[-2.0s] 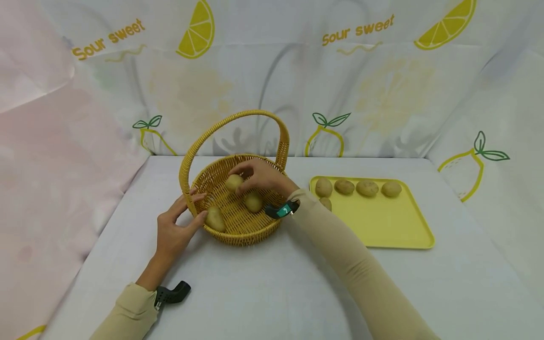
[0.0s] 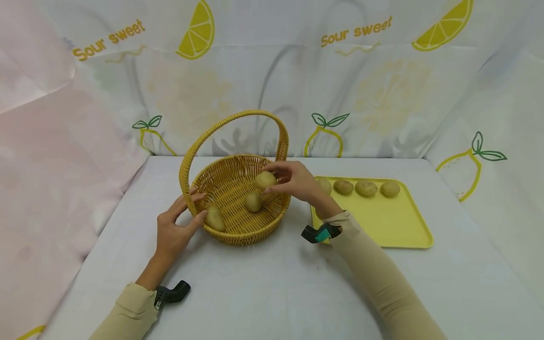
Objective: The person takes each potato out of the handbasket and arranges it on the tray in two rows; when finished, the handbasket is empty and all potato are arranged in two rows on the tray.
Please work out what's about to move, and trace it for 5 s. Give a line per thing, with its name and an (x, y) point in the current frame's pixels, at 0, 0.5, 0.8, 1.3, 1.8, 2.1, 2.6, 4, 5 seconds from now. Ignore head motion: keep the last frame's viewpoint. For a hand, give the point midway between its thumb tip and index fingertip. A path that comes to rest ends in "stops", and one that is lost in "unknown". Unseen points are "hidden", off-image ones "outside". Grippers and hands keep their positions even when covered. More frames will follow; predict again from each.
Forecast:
round potato: (265, 180) (278, 183) (286, 182) (297, 183) (311, 185) (316, 187) (326, 190) (347, 203) (347, 209)
right hand: (259, 181) (271, 183) (279, 183) (291, 185) (304, 186) (311, 187) (321, 191) (341, 203) (342, 208)

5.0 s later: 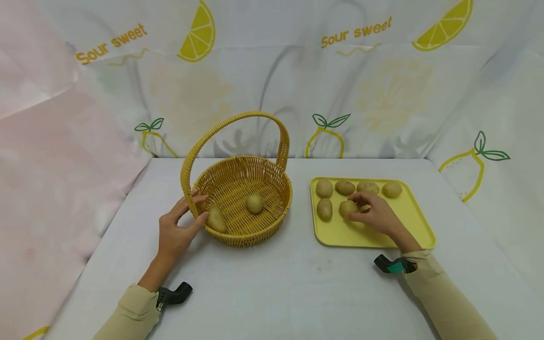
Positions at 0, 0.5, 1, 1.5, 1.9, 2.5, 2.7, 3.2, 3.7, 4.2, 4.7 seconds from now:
round potato: (255, 203) (255, 203) (255, 203) (255, 203) (255, 203) (255, 203) (255, 203) (255, 203) (247, 200) (243, 188) (244, 185)
right hand: (344, 208) (345, 207) (317, 186) (275, 179) (253, 173) (230, 188) (233, 197) (242, 202) (239, 200) (235, 189) (236, 186)

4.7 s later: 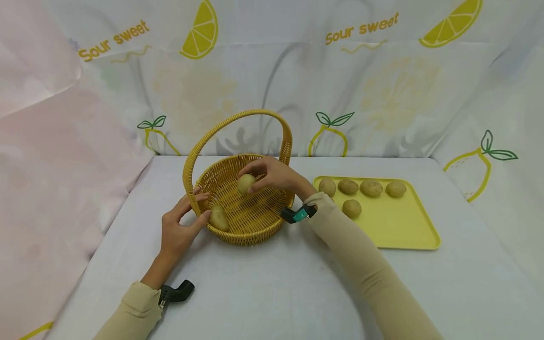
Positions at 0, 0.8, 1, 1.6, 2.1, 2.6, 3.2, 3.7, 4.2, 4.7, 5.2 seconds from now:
round potato: (246, 184) (261, 182) (266, 183) (281, 187) (294, 189) (309, 189) (326, 190) (337, 191) (349, 191) (361, 194) (367, 199)
right hand: (238, 184) (252, 181) (258, 182) (273, 186) (286, 189) (300, 188) (319, 190) (330, 190) (342, 190) (356, 193) (361, 196)

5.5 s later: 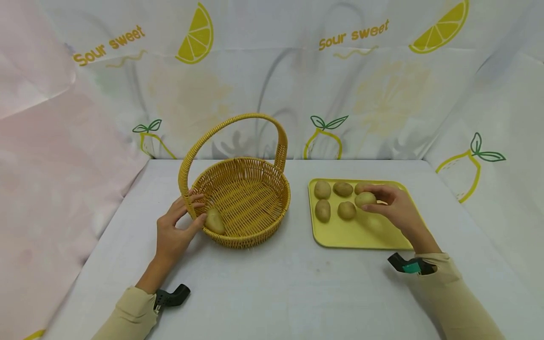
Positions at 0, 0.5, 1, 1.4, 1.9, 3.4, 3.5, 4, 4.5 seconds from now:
right hand: (359, 198) (362, 204) (362, 207) (365, 206) (366, 205) (273, 181) (266, 180) (234, 180) (214, 195)

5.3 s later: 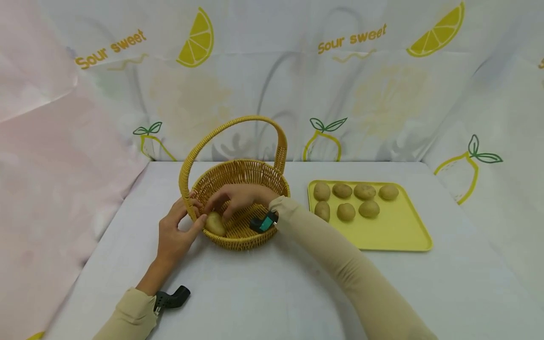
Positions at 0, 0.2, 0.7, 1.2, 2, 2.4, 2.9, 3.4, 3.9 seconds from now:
long oval potato: (215, 224) (219, 225) (224, 222) (223, 207) (222, 195) (227, 192) (237, 188) (249, 182) (260, 182)
right hand: (209, 219) (211, 224) (216, 226) (214, 209) (215, 196) (218, 194) (229, 190) (240, 183) (251, 183)

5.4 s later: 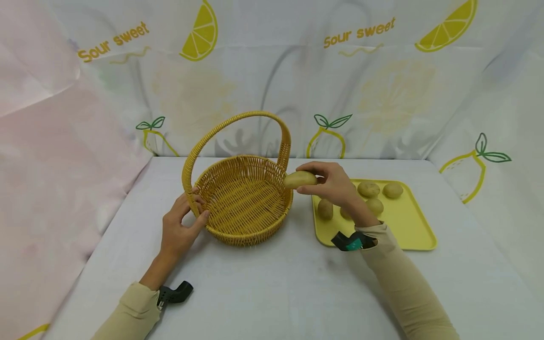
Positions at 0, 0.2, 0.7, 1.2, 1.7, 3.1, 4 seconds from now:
long oval potato: (300, 179) (305, 179) (324, 180) (339, 181) (355, 186) (393, 194) (399, 204)
right hand: (293, 180) (298, 180) (316, 181) (332, 181) (349, 184) (387, 191) (393, 202)

